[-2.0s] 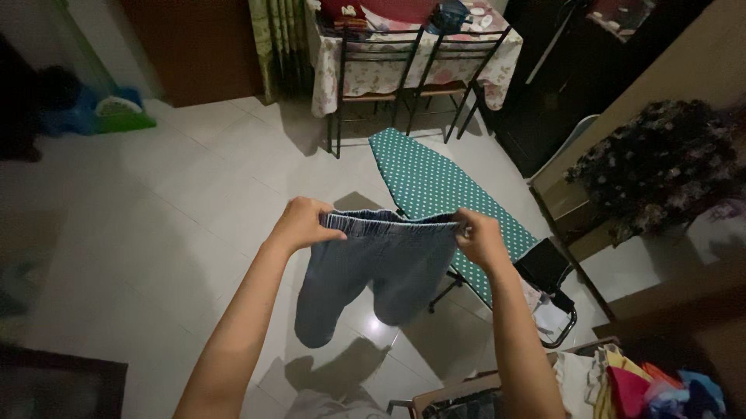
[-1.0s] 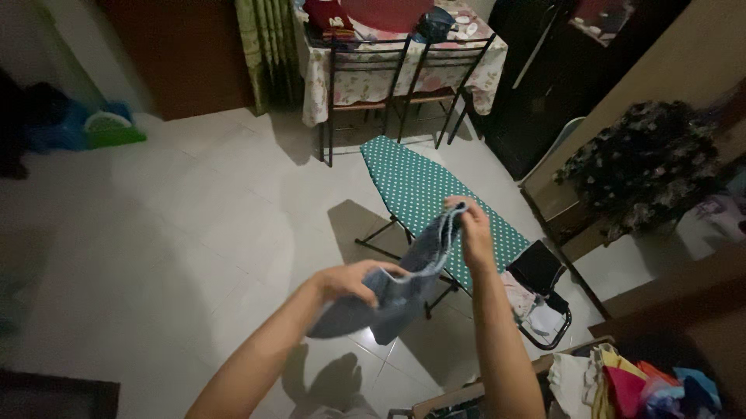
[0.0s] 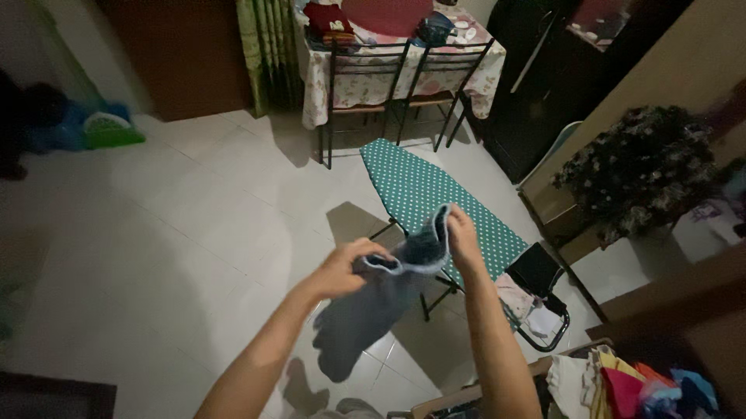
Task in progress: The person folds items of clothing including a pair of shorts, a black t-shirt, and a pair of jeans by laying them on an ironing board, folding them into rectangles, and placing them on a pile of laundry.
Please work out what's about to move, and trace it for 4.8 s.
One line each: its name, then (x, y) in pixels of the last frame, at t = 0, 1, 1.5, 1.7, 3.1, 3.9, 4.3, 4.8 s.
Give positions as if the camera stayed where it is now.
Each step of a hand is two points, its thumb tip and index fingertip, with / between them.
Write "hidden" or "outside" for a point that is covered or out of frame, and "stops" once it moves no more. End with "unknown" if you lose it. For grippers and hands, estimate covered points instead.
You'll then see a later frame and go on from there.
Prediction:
light blue denim jeans: (373, 300) (370, 297) (373, 278) (372, 271) (384, 326) (366, 303) (373, 293) (367, 295)
left hand: (372, 279)/(386, 257) (340, 264)/(335, 253) (346, 235)/(325, 224) (345, 236)/(327, 224) (393, 289)/(403, 284) (341, 237)/(360, 222) (323, 250)/(351, 242) (326, 248)/(339, 249)
right hand: (443, 219)/(435, 220) (423, 283)/(435, 272) (450, 244)/(451, 233) (462, 239)/(462, 230) (401, 244)/(399, 228) (414, 279)/(409, 252) (414, 274)/(410, 256) (419, 285)/(402, 270)

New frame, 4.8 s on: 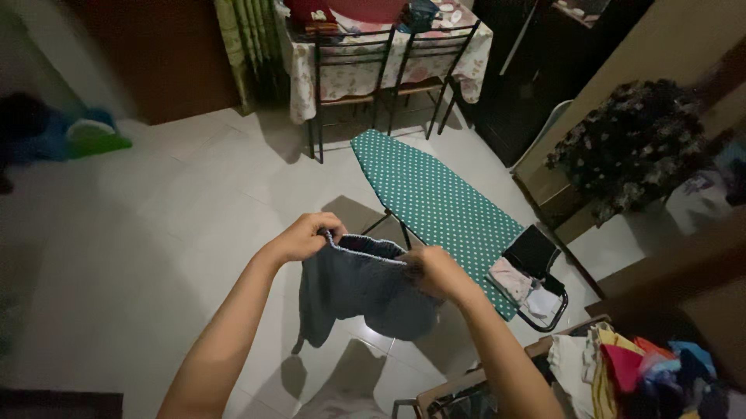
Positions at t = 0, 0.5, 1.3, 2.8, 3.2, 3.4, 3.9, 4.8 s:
light blue denim jeans: (364, 287) (375, 299) (384, 281) (365, 284) (362, 263) (344, 272) (357, 246) (358, 159)
left hand: (321, 242)/(334, 242) (352, 244)/(336, 224) (387, 253)/(389, 241) (368, 259)/(368, 237) (354, 255)/(351, 238) (359, 244)/(357, 223) (373, 196)/(362, 193) (322, 118)/(315, 103)
right hand: (415, 276)/(398, 261) (417, 278)/(417, 251) (404, 258)/(409, 237) (390, 236)/(385, 212) (387, 217)/(381, 194) (367, 222)/(366, 201) (385, 250)/(377, 258) (408, 183)/(411, 183)

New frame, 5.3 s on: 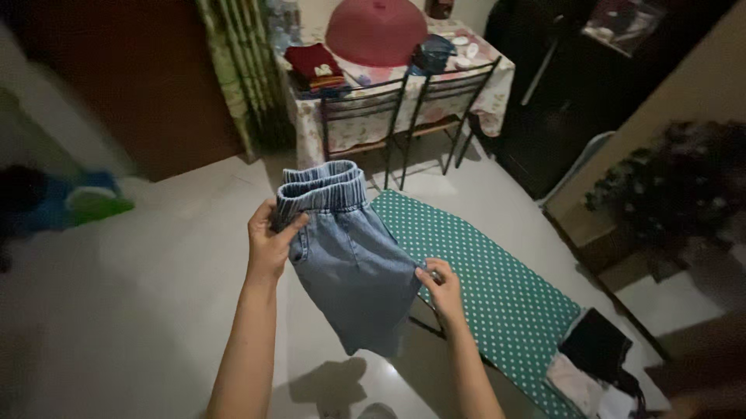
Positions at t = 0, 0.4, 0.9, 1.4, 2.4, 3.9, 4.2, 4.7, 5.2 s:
light blue denim jeans: (352, 265) (363, 264) (395, 265) (481, 219) (437, 239) (466, 250) (451, 240) (502, 263) (484, 234)
left hand: (307, 216)/(297, 210) (325, 219)/(312, 210) (350, 208)/(330, 165) (411, 182)/(385, 147) (393, 183)/(371, 165) (423, 238)/(414, 241) (434, 246)/(430, 260) (446, 215)/(448, 219) (403, 178)/(396, 178)
right hand: (419, 273)/(423, 273) (428, 291)/(435, 295) (469, 289)/(474, 276) (574, 207)/(570, 193) (474, 288)/(482, 296) (507, 308)/(511, 308) (511, 300)/(513, 299) (576, 305)/(575, 302) (605, 303)/(599, 292)

